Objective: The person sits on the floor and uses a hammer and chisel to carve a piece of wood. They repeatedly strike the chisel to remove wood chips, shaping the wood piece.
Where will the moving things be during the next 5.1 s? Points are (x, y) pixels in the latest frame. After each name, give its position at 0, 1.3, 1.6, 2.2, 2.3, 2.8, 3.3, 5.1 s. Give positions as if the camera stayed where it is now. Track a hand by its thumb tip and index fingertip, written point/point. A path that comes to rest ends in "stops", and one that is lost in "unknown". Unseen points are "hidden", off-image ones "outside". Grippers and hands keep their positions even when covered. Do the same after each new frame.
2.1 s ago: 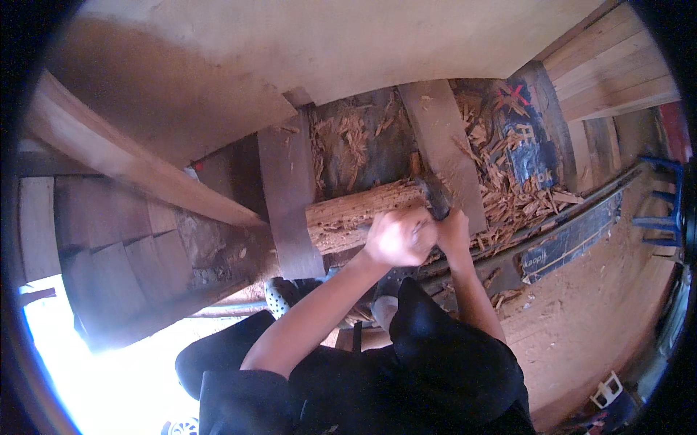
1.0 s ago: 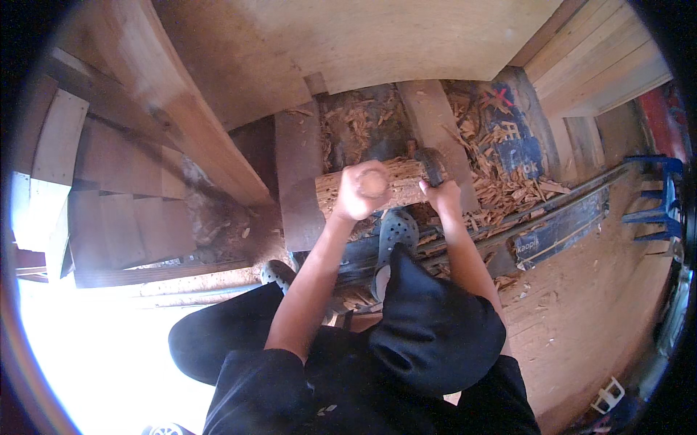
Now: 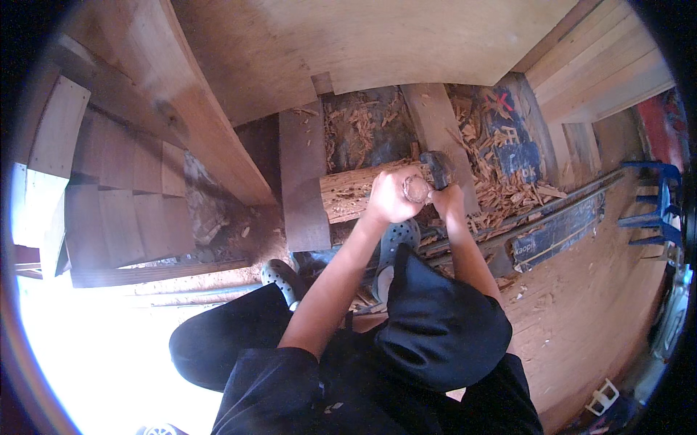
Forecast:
wooden-handled chisel: (414, 189) (345, 161) (352, 164) (375, 167) (378, 167) (385, 175) (381, 177) (407, 176)
dark claw hammer: (440, 181) (438, 179) (437, 179) (437, 179) (437, 180) (438, 180) (438, 180) (487, 192)
left hand: (424, 197)/(419, 184) (388, 169)/(368, 156) (386, 171)/(371, 161) (403, 178)/(393, 162) (404, 178)/(394, 161) (406, 182)/(399, 169) (404, 185)/(396, 170) (424, 185)/(415, 174)
right hand: (423, 184)/(437, 183) (425, 184)/(438, 192) (422, 184)/(440, 193) (423, 185)/(440, 189) (423, 186)/(441, 190) (423, 185)/(438, 191) (424, 185)/(438, 189) (468, 221)/(475, 215)

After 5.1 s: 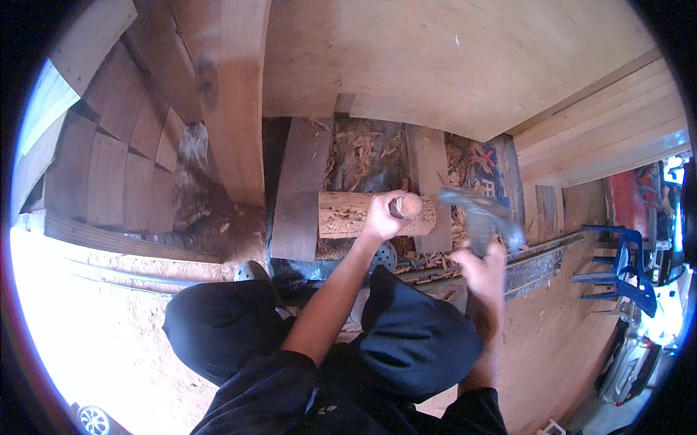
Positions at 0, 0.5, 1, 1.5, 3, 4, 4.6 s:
dark claw hammer: (479, 231) (453, 241) (454, 239) (454, 243) (448, 239) (450, 242) (463, 247)
right hand: (459, 252)/(466, 248) (447, 254)/(455, 245) (433, 249)/(444, 238) (446, 253)/(456, 243) (432, 255)/(440, 248) (451, 261)/(455, 250) (449, 263)/(456, 249)

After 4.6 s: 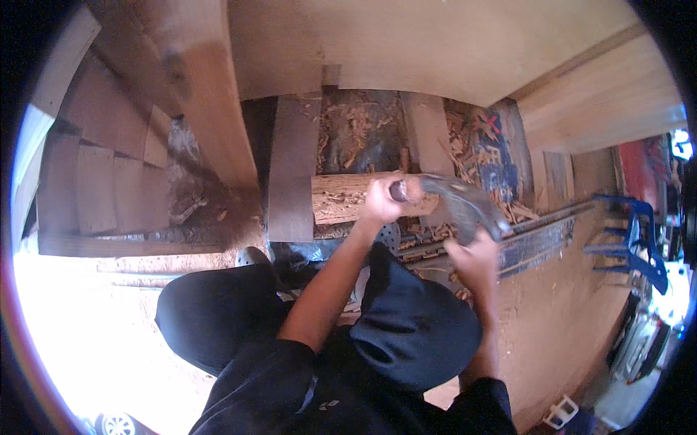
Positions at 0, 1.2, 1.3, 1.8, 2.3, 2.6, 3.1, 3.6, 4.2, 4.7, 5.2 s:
wooden-handled chisel: (403, 190) (409, 173) (408, 173) (402, 182) (426, 190) (435, 189) (404, 179) (406, 175) (369, 158) (381, 173) (399, 190)
dark claw hammer: (467, 220) (443, 201) (438, 190) (426, 194) (428, 195) (431, 181) (428, 189) stops
left hand: (417, 199)/(411, 179) (430, 199)/(419, 162) (432, 202)/(420, 169) (418, 178)/(410, 173) (432, 188)/(430, 176) (441, 186)/(437, 177) (421, 197)/(415, 182) (425, 189)/(420, 176) (401, 164)/(388, 154) (408, 180)/(398, 169) (418, 198)/(412, 186)
right hand: (452, 238)/(459, 223) (427, 198)/(436, 208) (422, 191)/(432, 201) (410, 198)/(424, 200) (414, 200)/(424, 201) (418, 202)/(423, 198) (414, 195)/(424, 197) stops

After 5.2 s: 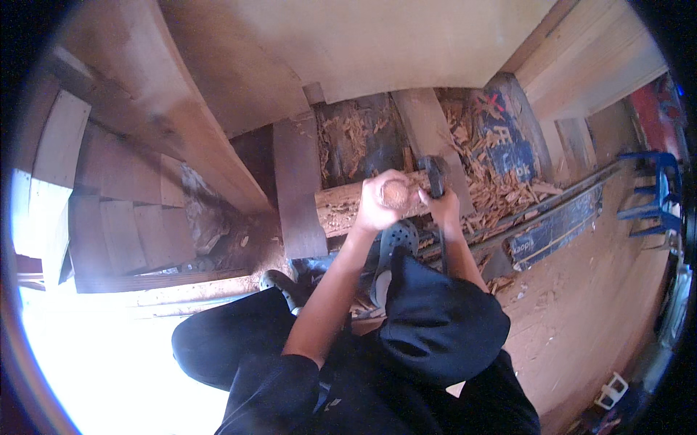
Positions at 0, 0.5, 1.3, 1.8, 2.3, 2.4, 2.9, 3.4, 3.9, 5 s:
wooden-handled chisel: (394, 194) (378, 191) (399, 189) (403, 189) (407, 189) (406, 187) (409, 191) stops
dark claw hammer: (437, 186) (435, 199) (471, 217) (456, 222) (488, 230) (480, 221) (474, 219) (478, 217) (485, 221) (468, 238)
left hand: (415, 198)/(406, 187) (404, 192)/(391, 184) (416, 191)/(407, 181) (419, 195)/(414, 183) (418, 196)/(415, 183) (418, 192)/(414, 180) (419, 196)/(417, 185) (423, 200)/(418, 185) (421, 193)/(416, 178) (426, 205)/(416, 189)
right hand: (422, 193)/(434, 192) (426, 210)/(431, 219) (464, 251)/(464, 244) (442, 257)/(456, 249) (473, 245)/(483, 236) (468, 252)/(485, 234) (469, 255)/(480, 258) (474, 256)/(485, 257) (474, 260)/(489, 252) (457, 269)/(467, 269)

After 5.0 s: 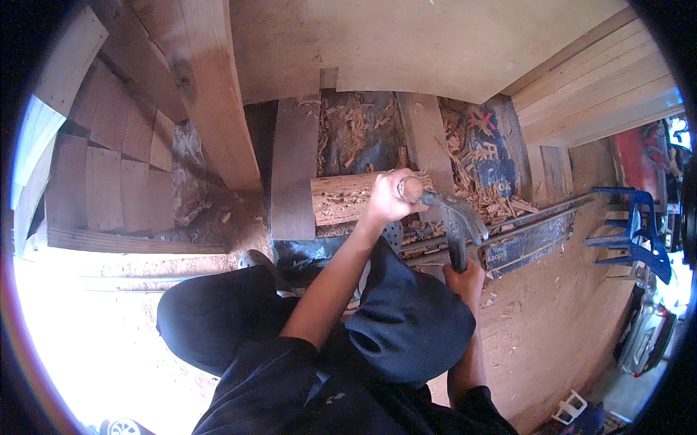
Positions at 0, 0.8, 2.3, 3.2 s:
wooden-handled chisel: (408, 189) (406, 186) (435, 191) (426, 187)
dark claw hammer: (456, 237) (432, 251) (455, 218) (451, 213)
left hand: (424, 201)/(416, 185) (418, 194)/(414, 186) (445, 196)/(438, 185) (437, 193)/(429, 184)
right hand: (445, 265)/(452, 267) (417, 280)/(426, 283) (447, 214)/(458, 237) (440, 208)/(454, 228)

